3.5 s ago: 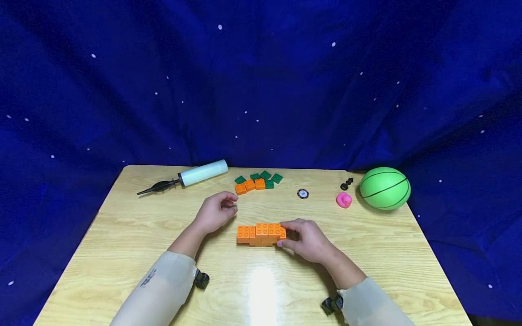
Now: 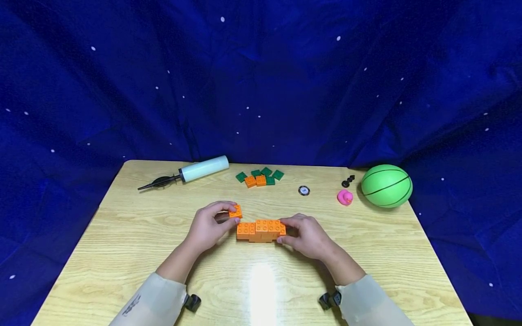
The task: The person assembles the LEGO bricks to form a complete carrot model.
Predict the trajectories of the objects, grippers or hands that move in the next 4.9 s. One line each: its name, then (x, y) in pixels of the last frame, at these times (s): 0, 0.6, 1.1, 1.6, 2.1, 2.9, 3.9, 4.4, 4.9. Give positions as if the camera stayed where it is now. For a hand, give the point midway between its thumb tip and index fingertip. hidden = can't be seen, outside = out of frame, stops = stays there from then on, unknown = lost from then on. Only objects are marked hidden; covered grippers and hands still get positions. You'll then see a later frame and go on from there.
orange square LEGO brick: (236, 211) (245, 222) (249, 224) stops
left hand: (242, 215) (252, 224) (256, 226) (255, 228) (255, 229) (252, 216) (247, 187) (250, 184) (254, 180)

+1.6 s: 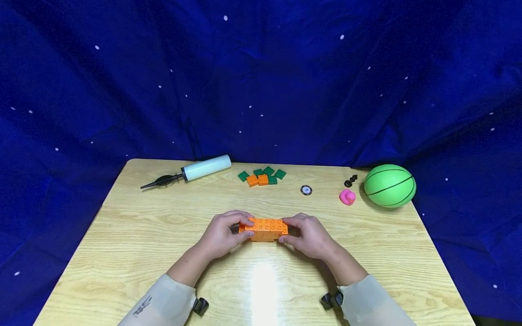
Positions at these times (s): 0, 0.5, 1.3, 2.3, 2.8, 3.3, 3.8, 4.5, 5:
orange square LEGO brick: (253, 180) (253, 180) (253, 180) (253, 180) (253, 180) (252, 180) (252, 183) (251, 192) (254, 196)
left hand: (257, 227) (257, 228) (254, 215) (249, 187) (252, 183) (256, 180) (256, 185) (255, 193) (258, 197)

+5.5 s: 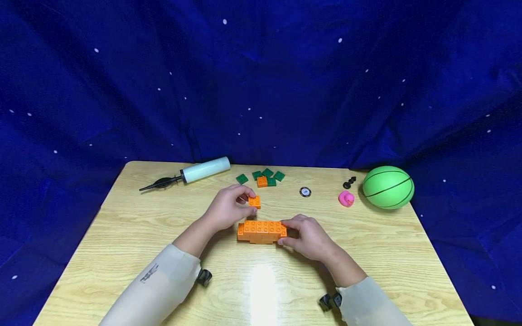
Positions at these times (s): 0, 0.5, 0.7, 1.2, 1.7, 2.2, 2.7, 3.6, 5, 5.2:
orange square LEGO brick: (254, 202) (260, 210) (263, 214) (267, 222) stops
left hand: (259, 203) (266, 210) (269, 215) (272, 222) (274, 224) (273, 225) (274, 227) (273, 221) (257, 193) (256, 191)

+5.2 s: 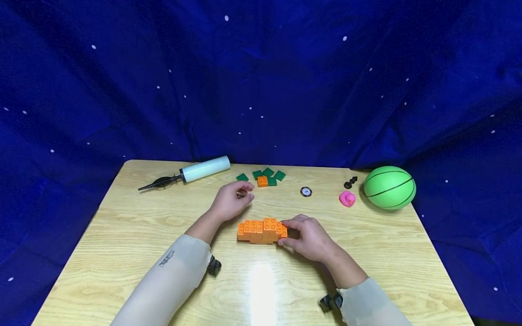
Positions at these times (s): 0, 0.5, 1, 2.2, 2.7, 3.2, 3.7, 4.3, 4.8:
orange square LEGO brick: (263, 181) (263, 181) (263, 181) (262, 184) (254, 188) (251, 191) (243, 195) (243, 206) (249, 217)
left hand: (257, 191) (259, 187) (260, 185) (264, 183) (258, 185) (255, 190) (248, 196) (247, 205) (254, 217)

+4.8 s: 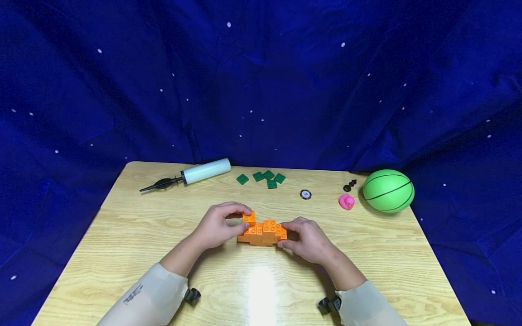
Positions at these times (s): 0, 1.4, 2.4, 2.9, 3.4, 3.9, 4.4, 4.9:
orange square LEGO brick: (249, 218) (256, 225) stops
left hand: (254, 218) (262, 227) (263, 227) (259, 218) (247, 197) (243, 185) (244, 181) (247, 178)

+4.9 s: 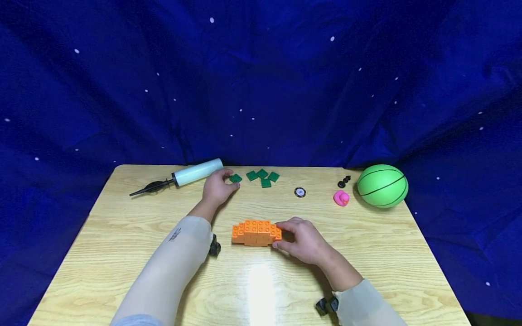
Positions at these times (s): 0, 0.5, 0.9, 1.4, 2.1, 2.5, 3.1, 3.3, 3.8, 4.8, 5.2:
green square LEGO plate: (236, 178) (235, 180) (233, 181) (232, 185) (234, 193) (236, 203) (242, 221) (243, 222) stops
left hand: (241, 178) (240, 179) (238, 179) (238, 184) (238, 196) (237, 207) (244, 223) (247, 224) (250, 227) stops

